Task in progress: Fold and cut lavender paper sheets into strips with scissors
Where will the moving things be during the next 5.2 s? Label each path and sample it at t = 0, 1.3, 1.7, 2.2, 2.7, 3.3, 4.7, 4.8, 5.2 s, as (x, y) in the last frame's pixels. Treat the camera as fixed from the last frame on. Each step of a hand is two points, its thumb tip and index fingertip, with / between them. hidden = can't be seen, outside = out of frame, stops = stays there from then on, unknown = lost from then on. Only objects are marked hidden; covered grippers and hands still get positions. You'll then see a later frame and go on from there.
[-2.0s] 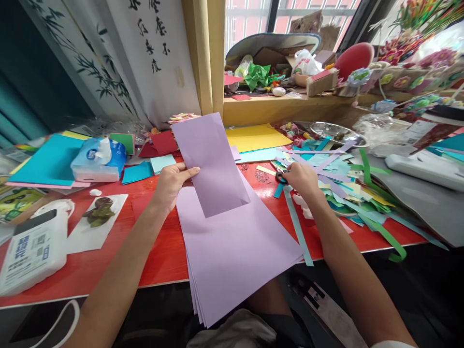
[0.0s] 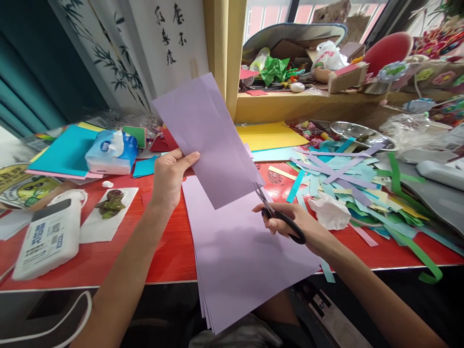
folded lavender paper sheet: (210, 142) (210, 140) (213, 143) (215, 146) (220, 150) (223, 154) (232, 161) stops
black-handled scissors: (276, 215) (271, 214) (270, 213) (270, 213) (269, 210) (269, 209) (269, 207) (270, 207) (271, 204)
left hand: (200, 152)/(202, 153) (203, 154)/(204, 151) (206, 156)/(207, 155) (208, 158)/(209, 155) (212, 159)/(212, 156) (216, 162)/(217, 160) (223, 167)/(224, 164) stops
right hand: (264, 224)/(254, 213) (258, 220)/(260, 223) (257, 217)/(257, 222) (255, 214)/(258, 224) (255, 213)/(257, 224) (256, 212)/(271, 228) (255, 209)/(272, 223) stops

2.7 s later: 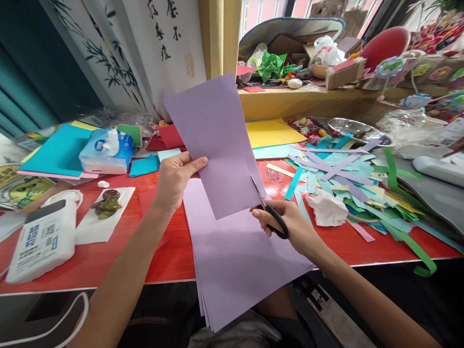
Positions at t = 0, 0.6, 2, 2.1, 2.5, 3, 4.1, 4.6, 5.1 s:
folded lavender paper sheet: (216, 148) (220, 152) (229, 159) (229, 159) (230, 160) (234, 164) (238, 173) (240, 177) (242, 179)
black-handled scissors: (267, 208) (267, 207) (267, 205) (268, 204) (268, 202) (269, 199) (270, 198) (270, 196) (270, 193)
left hand: (209, 157)/(208, 155) (213, 160)/(214, 158) (220, 165)/(220, 162) (220, 166)/(221, 162) (221, 168)/(222, 164) (224, 171)/(225, 165) (230, 173)/(230, 174) (231, 176)/(232, 175) (233, 179)/(235, 175)
right hand: (252, 211)/(255, 222) (253, 209)/(268, 226) (252, 207)/(269, 221) (253, 206)/(270, 220) (253, 206)/(268, 219) (254, 204)/(267, 218) (254, 201)/(268, 215) (257, 198)/(260, 210) (256, 197)/(259, 207)

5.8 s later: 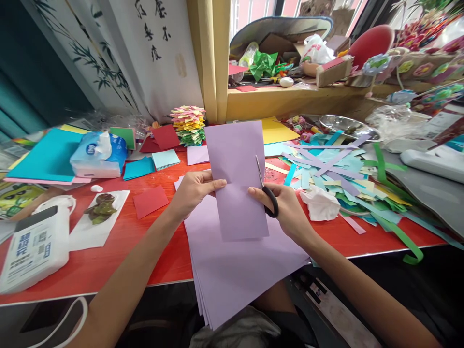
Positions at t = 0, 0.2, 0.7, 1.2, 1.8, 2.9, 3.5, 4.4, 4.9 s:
folded lavender paper sheet: (239, 181) (240, 182) (241, 183) (241, 184) (242, 183) (245, 188) (233, 176) (201, 155) (237, 190)
black-handled scissors: (265, 188) (266, 186) (266, 183) (266, 178) (266, 170) (269, 161) (267, 159) (211, 185) (211, 185)
narrow lavender paper strip: hidden hidden hidden hidden hidden hidden (267, 201) (279, 212) hidden
left hand: (228, 181)/(231, 177) (230, 183)/(233, 178) (230, 185)/(234, 179) (230, 185)/(234, 179) (231, 185)/(235, 179) (234, 188)/(237, 187) (223, 175)/(226, 173) (193, 155)/(194, 153) (228, 184)/(231, 182)
right hand: (252, 190)/(261, 204) (253, 189)/(264, 203) (254, 186)/(268, 201) (253, 181)/(265, 196) (254, 172)/(257, 187) (255, 158)/(274, 178) (255, 156)/(261, 172) (263, 186)/(265, 172) (274, 181)/(266, 178)

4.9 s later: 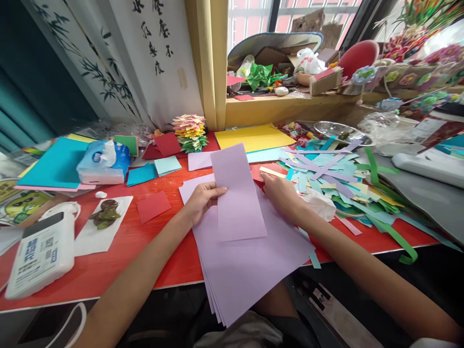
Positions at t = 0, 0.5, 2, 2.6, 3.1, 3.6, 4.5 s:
folded lavender paper sheet: (237, 194) (229, 222) (248, 233) stops
stack of lavender paper strips: (200, 160) (200, 160) (200, 160) (200, 160) (218, 159) (220, 150) (216, 160)
left hand: (228, 188)/(231, 187) (226, 209)/(227, 211) (184, 151)/(181, 146) (196, 165)/(193, 163) (197, 158)/(195, 161) (199, 160)/(195, 158) (212, 191)/(204, 194)

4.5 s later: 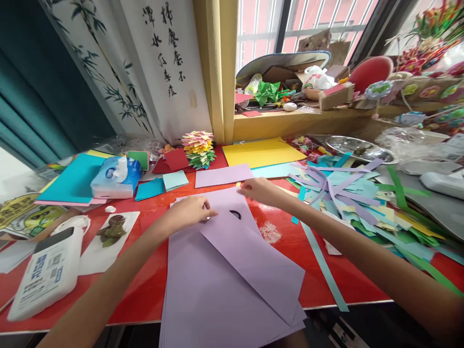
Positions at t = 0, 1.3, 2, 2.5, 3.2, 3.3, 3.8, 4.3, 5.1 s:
folded lavender paper sheet: (254, 261) (229, 250) (233, 254) (231, 245) (245, 250) (250, 255) (244, 245) (231, 208) (234, 264)
left hand: (218, 211)/(209, 213) (195, 224)/(198, 211) (196, 228)/(202, 213) (192, 215)/(191, 212) (219, 230)/(229, 212) (230, 239)/(241, 227) (215, 252)/(232, 255) (198, 246)/(203, 234) (203, 223)/(213, 222)
right hand: (240, 190)/(245, 194) (295, 189)/(290, 186) (254, 238)/(248, 232) (243, 244)/(240, 238) (244, 243)/(265, 248) (242, 245)/(264, 248) (249, 242)/(253, 249) (272, 208)/(268, 218) (283, 237)/(272, 257)

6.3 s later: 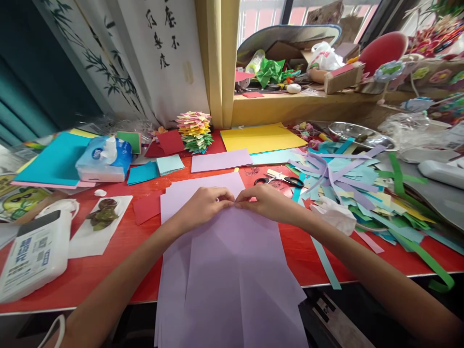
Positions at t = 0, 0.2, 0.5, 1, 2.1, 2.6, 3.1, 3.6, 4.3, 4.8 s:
folded lavender paper sheet: (238, 276) (239, 275) (240, 275) (242, 276) (253, 285) (257, 278) (262, 262) (234, 231) (237, 231) (238, 235)
stack of large lavender sheets: (178, 271) (178, 271) (178, 271) (178, 271) (192, 257) (198, 253) (201, 255) (214, 268) stops
left hand: (233, 201)/(235, 206) (233, 201)/(234, 206) (234, 203)/(235, 208) (234, 204)/(235, 209) (196, 217)/(196, 187) (204, 215)/(208, 183) (208, 210)/(210, 180) (215, 189)/(215, 186) (210, 189)/(206, 191) (209, 191)/(206, 192)
right hand: (239, 203)/(236, 209) (238, 205)/(235, 211) (240, 204)/(235, 212) (239, 205)/(233, 213) (249, 202)/(252, 213) (255, 203)/(259, 213) (258, 197)/(259, 206) (237, 181)/(234, 182) (235, 194)/(229, 183) (234, 193)/(229, 183)

